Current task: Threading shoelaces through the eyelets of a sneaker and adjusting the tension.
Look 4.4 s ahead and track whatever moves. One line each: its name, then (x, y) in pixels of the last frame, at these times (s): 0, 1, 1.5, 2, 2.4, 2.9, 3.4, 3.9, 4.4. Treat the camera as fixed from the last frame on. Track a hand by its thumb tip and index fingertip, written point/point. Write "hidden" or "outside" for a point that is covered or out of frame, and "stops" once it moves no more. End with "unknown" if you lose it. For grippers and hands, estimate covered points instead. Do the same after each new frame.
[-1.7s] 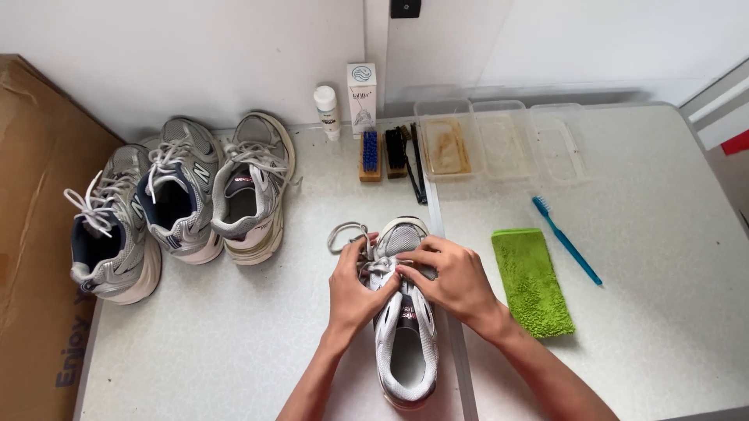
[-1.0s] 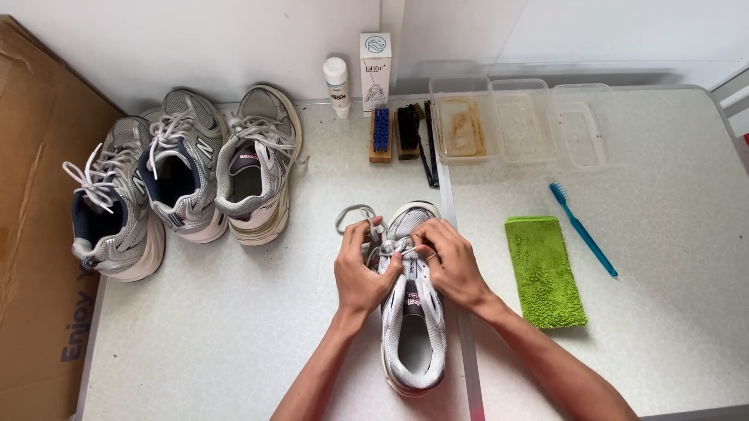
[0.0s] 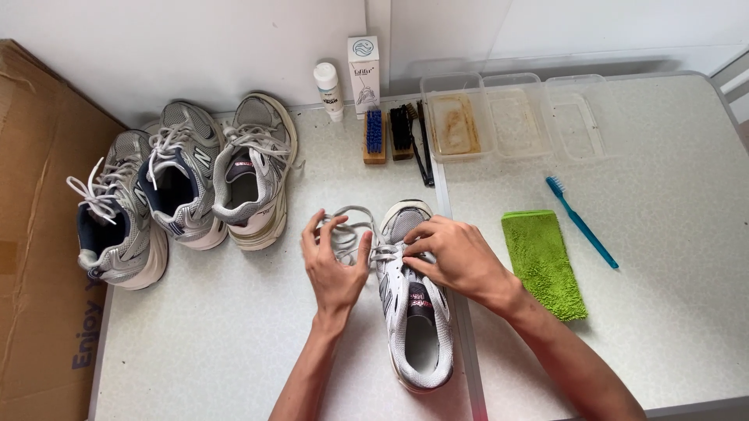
gray shoelace: (369, 246) (395, 245) (396, 235) (380, 241) (391, 244) (388, 241) (386, 243) (411, 244) (387, 243)
left hand: (370, 233)/(344, 220) (401, 265)/(393, 241) (413, 322)/(406, 276) (414, 312)/(392, 281) (412, 312)/(399, 283) (409, 311)/(399, 281) (410, 311)/(400, 281) (404, 314)/(396, 285) (417, 316)/(402, 280)
right hand: (409, 257)/(407, 257) (446, 214)/(441, 224) (426, 212)/(422, 202) (404, 253)/(403, 245) (422, 236)/(426, 239) (451, 226)/(432, 198) (406, 257)/(412, 255) (482, 188)/(482, 198) (396, 247)/(393, 239)

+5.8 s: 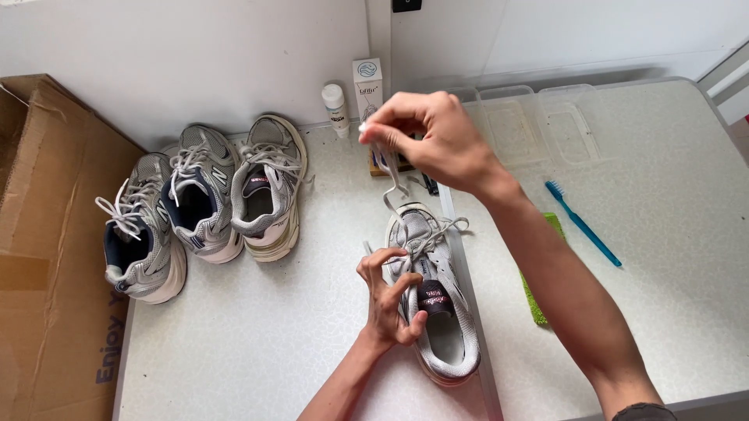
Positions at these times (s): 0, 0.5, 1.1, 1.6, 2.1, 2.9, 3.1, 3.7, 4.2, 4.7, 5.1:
gray shoelace: (404, 216) (390, 212) (409, 235) (397, 215) (405, 230) (396, 215) (394, 214) (411, 242) (413, 240) (419, 243) (410, 222)
left hand: (423, 314)/(420, 283) (422, 310)/(414, 279) (413, 311)/(407, 287) (417, 314)/(397, 272) (414, 311)/(407, 287) (416, 313)/(411, 288) (416, 313)/(411, 289) (408, 310)/(403, 287) (410, 311)/(406, 288) (400, 283)/(411, 272) (425, 248)/(424, 239)
right hand: (361, 138)/(361, 137) (416, 265)/(416, 251) (462, 215)/(455, 218) (417, 262)/(420, 255) (427, 244)/(435, 250) (419, 258)/(422, 256) (414, 261)/(417, 258) (449, 245)/(447, 263) (459, 248)/(453, 270) (501, 238)/(490, 272) (454, 245)/(444, 248)

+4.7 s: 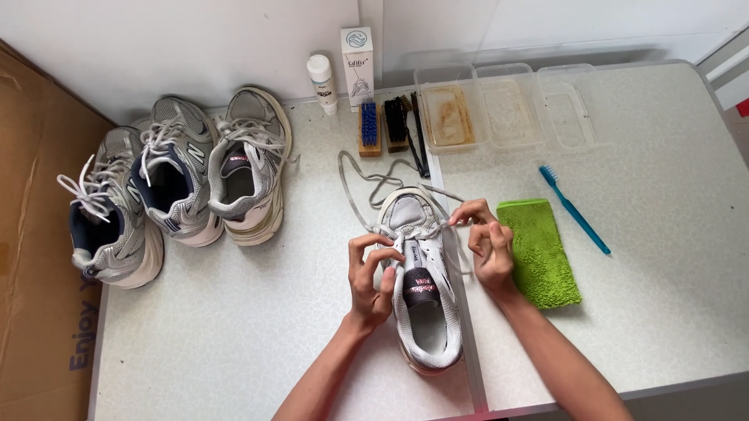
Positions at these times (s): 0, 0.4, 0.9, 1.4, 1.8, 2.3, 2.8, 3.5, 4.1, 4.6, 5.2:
gray shoelace: (410, 230) (400, 208) (402, 202) (402, 210) (408, 214) (413, 222) (411, 224) (410, 226) (413, 228) (417, 228) (433, 228)
left hand: (389, 272)/(400, 261) (415, 236)/(415, 226) (413, 239)/(408, 235) (414, 207)/(419, 213) (423, 210)/(411, 229) (404, 227)/(401, 222) (404, 229)/(395, 230) (369, 222)/(372, 223) (397, 237)/(390, 239) (395, 234)/(391, 239) (397, 237)/(399, 235)
right hand: (495, 227)/(482, 261) (446, 233)/(435, 236) (441, 257)/(427, 251) (432, 265)/(422, 261) (438, 257)/(424, 256) (430, 234)/(433, 225) (430, 236)/(435, 234) (443, 233)/(443, 234) (444, 230)/(440, 235) (443, 225)/(446, 229) (469, 215)/(465, 207)

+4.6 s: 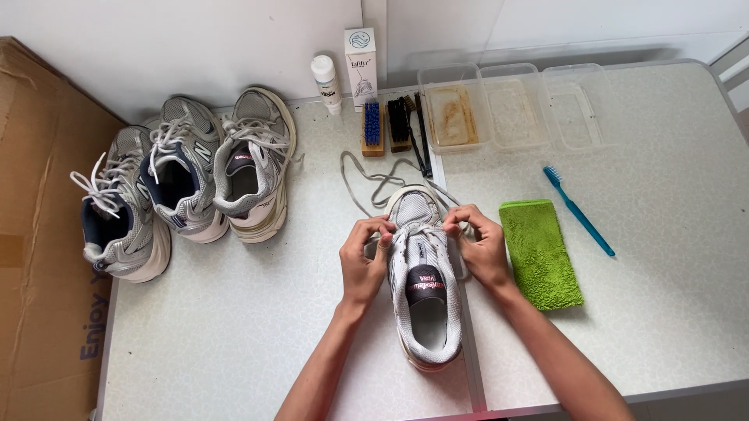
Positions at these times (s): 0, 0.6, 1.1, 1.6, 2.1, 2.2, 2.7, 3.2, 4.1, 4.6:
gray and white sneaker: (424, 277) (424, 279) (424, 279) (423, 280) (415, 266) stops
gray shoelace: (415, 227) (430, 226) (425, 232) (434, 232) (399, 231) (397, 227) (396, 231) (396, 220) (395, 215) (414, 220)
left hand: (393, 232)/(390, 237) (396, 235)/(398, 234) (392, 235)/(397, 234) (407, 321)/(421, 249) (391, 263)/(392, 235) (389, 261)/(392, 246) (394, 266)/(402, 248) (365, 225)/(368, 209) (395, 217)/(397, 193) (365, 217)/(377, 199)
right hand: (442, 224)/(445, 228) (466, 214)/(463, 206) (457, 310)/(443, 223) (465, 248)/(460, 235) (421, 270)/(404, 266) (414, 286)/(400, 263) (458, 332)/(414, 328) (404, 207)/(394, 203) (393, 228)/(387, 205) (430, 203)/(424, 200)

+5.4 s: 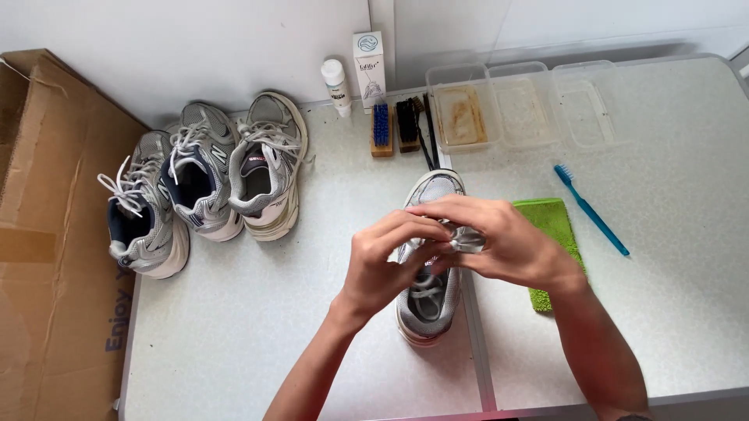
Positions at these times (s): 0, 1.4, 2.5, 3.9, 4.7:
gray and white sneaker: (429, 258) (419, 254) (418, 256) (411, 248) (437, 268)
gray shoelace: (456, 240) (411, 237) (417, 234) (412, 222) (397, 240)
left hand: (448, 248)/(447, 240) (398, 262)/(403, 254) (393, 264)/(399, 257) (383, 257)/(364, 224) (397, 308)/(391, 234)
right hand: (428, 271)/(410, 210) (415, 311)/(409, 295) (451, 310)/(423, 307) (458, 309)/(426, 302) (479, 247)/(456, 255)

